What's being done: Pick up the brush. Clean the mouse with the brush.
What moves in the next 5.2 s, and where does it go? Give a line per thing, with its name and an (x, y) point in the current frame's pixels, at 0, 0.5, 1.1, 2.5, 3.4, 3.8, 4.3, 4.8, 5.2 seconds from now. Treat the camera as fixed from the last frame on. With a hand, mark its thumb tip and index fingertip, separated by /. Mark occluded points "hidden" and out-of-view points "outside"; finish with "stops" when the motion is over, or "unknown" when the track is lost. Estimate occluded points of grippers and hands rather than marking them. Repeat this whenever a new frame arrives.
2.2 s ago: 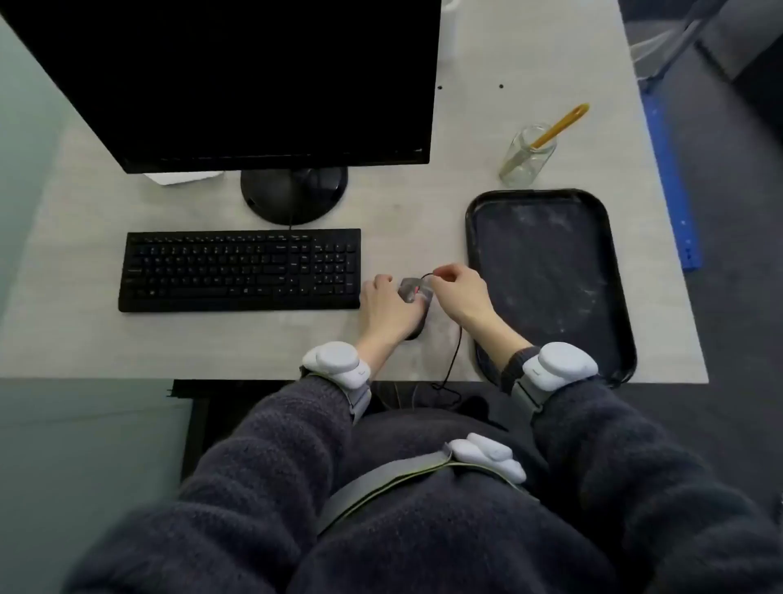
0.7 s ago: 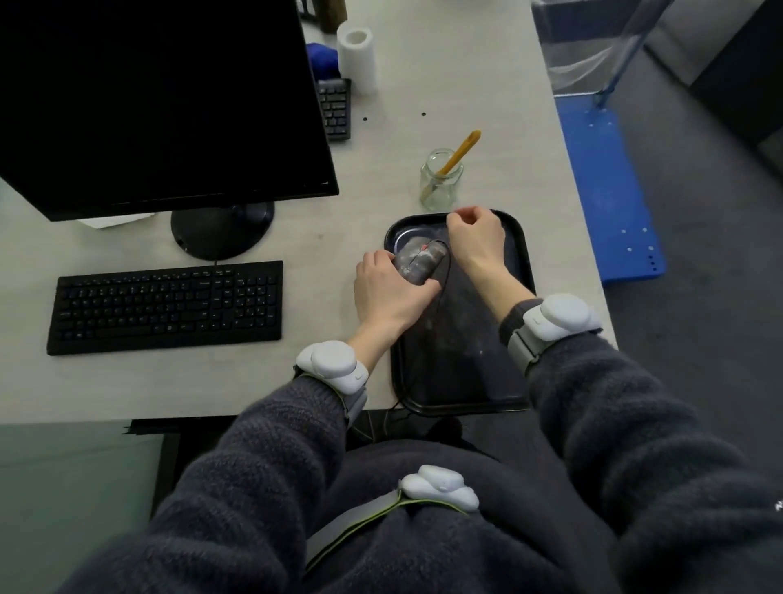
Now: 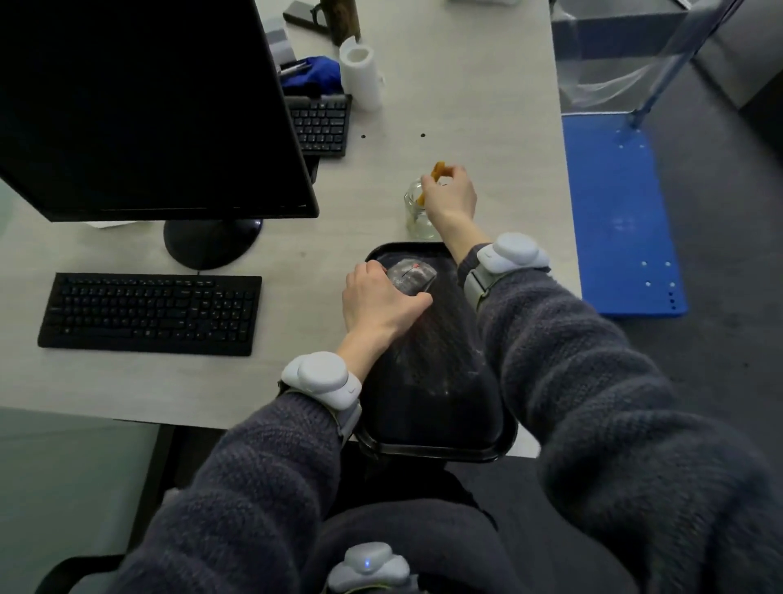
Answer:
black wired computer mouse: (410, 277) (397, 285) (385, 351) (388, 363) (383, 366) (384, 365) (382, 364) (386, 362) (390, 370)
yellow-handled brush: (431, 184) (436, 185) (430, 301) (452, 344) (474, 347) (475, 342) (474, 336) (472, 338) (436, 335)
left hand: (426, 290)/(386, 277) (412, 303)/(376, 283) (394, 369)/(368, 329) (403, 380)/(372, 342) (401, 380)/(366, 346) (401, 382)/(367, 346) (399, 378)/(366, 348) (405, 376)/(370, 345) (403, 389)/(380, 348)
right hand: (427, 176)/(434, 173) (433, 170)/(425, 179) (432, 292)/(417, 300) (452, 337)/(445, 346) (475, 339)/(466, 344) (477, 334)/(466, 342) (479, 328)/(468, 339) (475, 328)/(464, 336) (433, 328)/(427, 339)

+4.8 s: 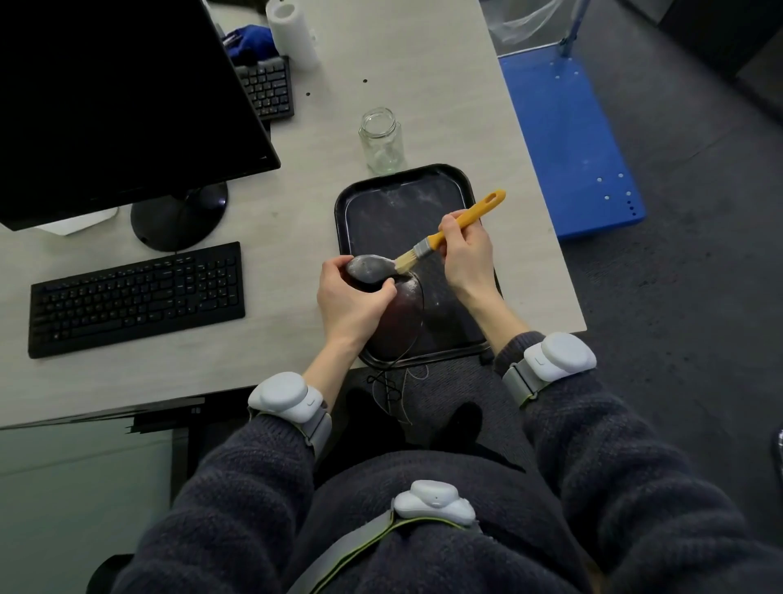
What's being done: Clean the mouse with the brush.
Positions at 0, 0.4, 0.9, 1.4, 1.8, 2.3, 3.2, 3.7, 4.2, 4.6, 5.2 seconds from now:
black wired computer mouse: (372, 271) (378, 279) (379, 274) (383, 283) (381, 286) (375, 289) (381, 290) (381, 287) (374, 285) (367, 280) (377, 294)
yellow-handled brush: (447, 233) (411, 233) (410, 246) (414, 230) (417, 230) (433, 240) (432, 232) (422, 225) (425, 231) (435, 238) (435, 231)
left hand: (393, 278)/(354, 259) (394, 294)/(364, 261) (394, 293)/(361, 261) (393, 300)/(368, 267) (394, 301)/(361, 271) (391, 307)/(355, 278) (394, 312)/(363, 280) (395, 309)/(364, 279) (390, 302)/(355, 276) (386, 296)/(350, 274) (378, 315)/(356, 277)
right hand: (445, 216)/(438, 226) (407, 218)/(403, 228) (405, 233)/(402, 240) (408, 216)/(403, 224) (411, 216)/(406, 224) (430, 225)/(423, 235) (428, 218)/(421, 227) (417, 211)/(411, 221) (420, 217)/(416, 226) (433, 222)/(427, 232) (429, 214)/(424, 225)

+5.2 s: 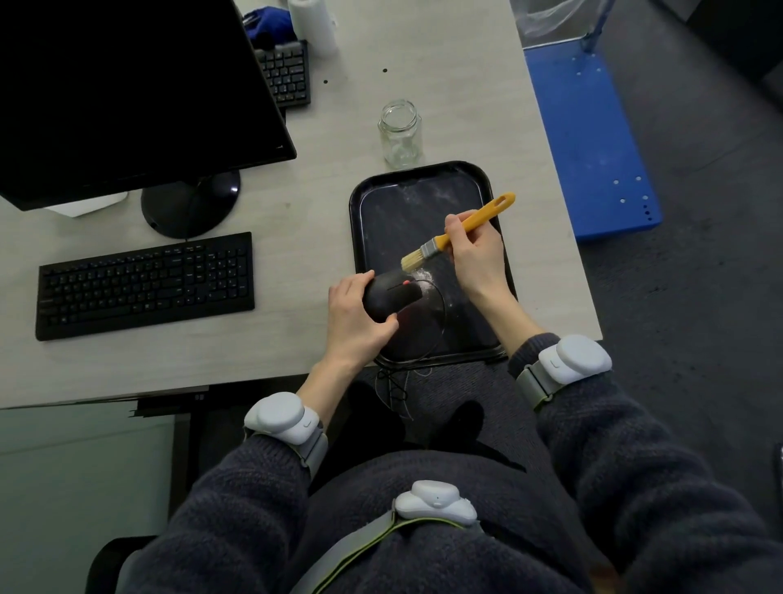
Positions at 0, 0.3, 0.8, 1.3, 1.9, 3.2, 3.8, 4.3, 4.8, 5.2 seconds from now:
black wired computer mouse: (391, 294) (392, 294) (387, 288) (383, 287) (376, 282) (386, 299) (390, 300) (397, 299) (394, 295) (390, 292)
yellow-handled brush: (456, 233) (453, 243) (463, 239) (463, 243) (461, 232) (441, 236) (439, 236) (427, 248) (423, 250) (440, 244)
left hand: (392, 315)/(371, 275) (390, 318)/(373, 281) (389, 311)/(366, 277) (387, 311)/(362, 278) (391, 281)/(367, 278) (381, 280)/(394, 292) (378, 289)/(407, 306) (379, 286)/(407, 303) (376, 284)/(405, 298) (373, 286)/(401, 297)
right hand: (450, 215)/(446, 226) (446, 227)/(441, 237) (459, 221)/(454, 234) (457, 232)/(452, 246) (458, 213)/(452, 225) (437, 218)/(432, 234) (434, 221)/(430, 235) (423, 229)/(420, 245) (419, 232)/(418, 248) (435, 226)/(432, 241)

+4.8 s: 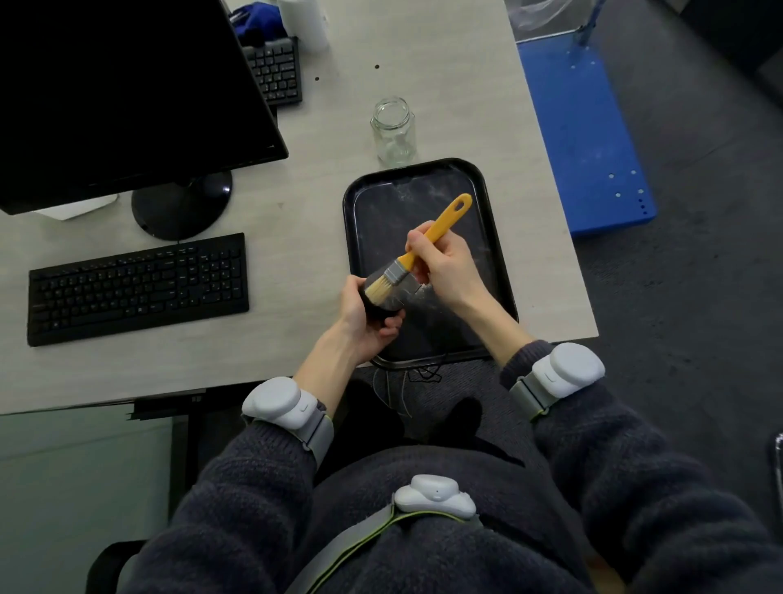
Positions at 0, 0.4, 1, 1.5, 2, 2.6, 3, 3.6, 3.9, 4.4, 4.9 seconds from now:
black wired computer mouse: (389, 295) (384, 292) (380, 289) (386, 295) (390, 294) (381, 293) (382, 288) (397, 276) (390, 277) stops
yellow-handled brush: (417, 250) (434, 244) (432, 256) (418, 253) (423, 246) (461, 244) (458, 236) (439, 241) (454, 234) (434, 235) (454, 232)
left hand: (370, 284)/(400, 298) (367, 286)/(396, 297) (365, 287)/(395, 296) (366, 289)/(397, 302) (370, 288)/(400, 303) (359, 295)/(393, 302) (371, 279)/(390, 294) (405, 286)/(391, 256) (400, 292)/(378, 263) (399, 297)/(386, 266) (402, 297)/(383, 269)
right hand: (413, 232)/(412, 248) (428, 225)/(426, 240) (428, 239)/(426, 253) (412, 237)/(410, 252) (420, 229)/(415, 241) (457, 227)/(450, 238) (452, 214)/(448, 238) (424, 225)/(415, 244) (447, 201)/(437, 228) (429, 211)/(423, 228) (453, 212)/(443, 229)

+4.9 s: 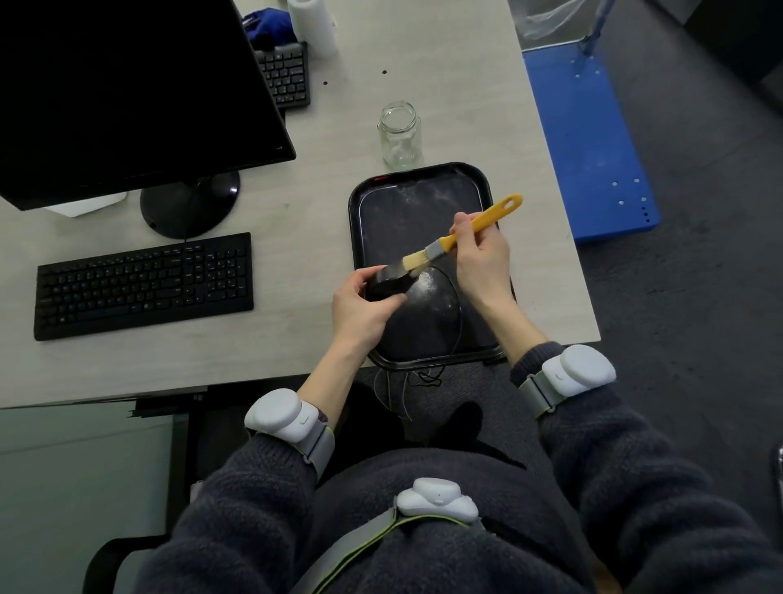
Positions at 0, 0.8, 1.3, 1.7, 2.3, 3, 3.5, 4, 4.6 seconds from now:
black wired computer mouse: (390, 280) (389, 279) (394, 273) (395, 278) (391, 285) (388, 284) (378, 283) (369, 277) (357, 253)
yellow-handled brush: (459, 234) (468, 225) (433, 224) (423, 225) (445, 224) (453, 237) (455, 243) (461, 242) (485, 251)
left hand: (406, 298)/(388, 269) (401, 299)/(385, 271) (411, 282)/(391, 264) (401, 275)/(371, 259) (394, 276)/(366, 267) (365, 274)/(367, 280) (353, 277)/(361, 281) (344, 273)/(353, 280) (332, 255)/(342, 260)
right hand: (459, 214)/(448, 231) (463, 208)/(454, 220) (429, 197)/(420, 219) (412, 207)/(408, 223) (437, 207)/(430, 222) (448, 217)/(439, 232) (450, 225)/(442, 240) (458, 224)/(449, 243) (483, 232)/(474, 264)

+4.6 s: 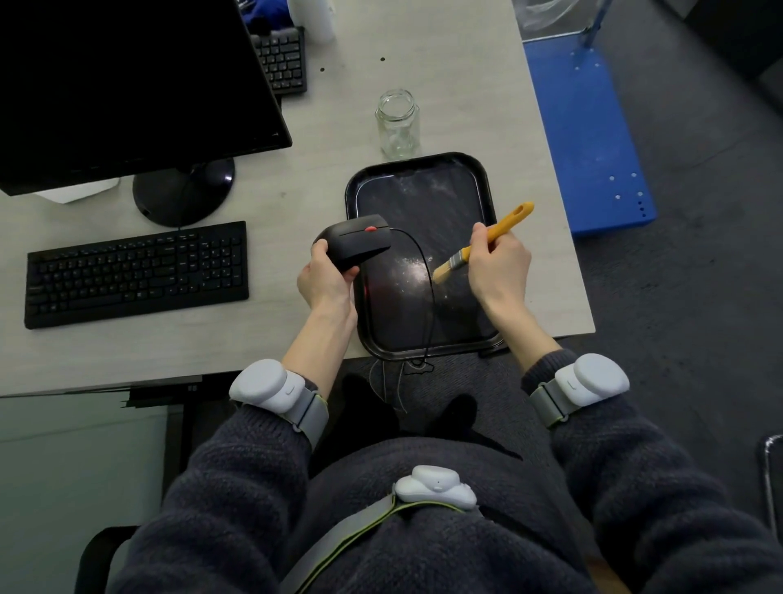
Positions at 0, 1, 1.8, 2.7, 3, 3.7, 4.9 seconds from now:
black wired computer mouse: (354, 241) (361, 251) (367, 255) (393, 265) (398, 266) (385, 272) (355, 269)
yellow-handled brush: (482, 241) (456, 215) (459, 207) (446, 219) (445, 217) (443, 231) (435, 200)
left hand: (329, 243)/(338, 248) (334, 250)/(344, 253) (344, 255)/(346, 255) (396, 274)/(390, 263) (393, 281)/(388, 269) (352, 265)/(367, 274) (330, 265)/(342, 279)
right hand: (480, 222)/(471, 254) (450, 194)/(443, 210) (453, 188)/(445, 200) (441, 197)/(432, 216) (439, 195)/(431, 215) (436, 214)/(430, 228) (429, 184)/(423, 196)

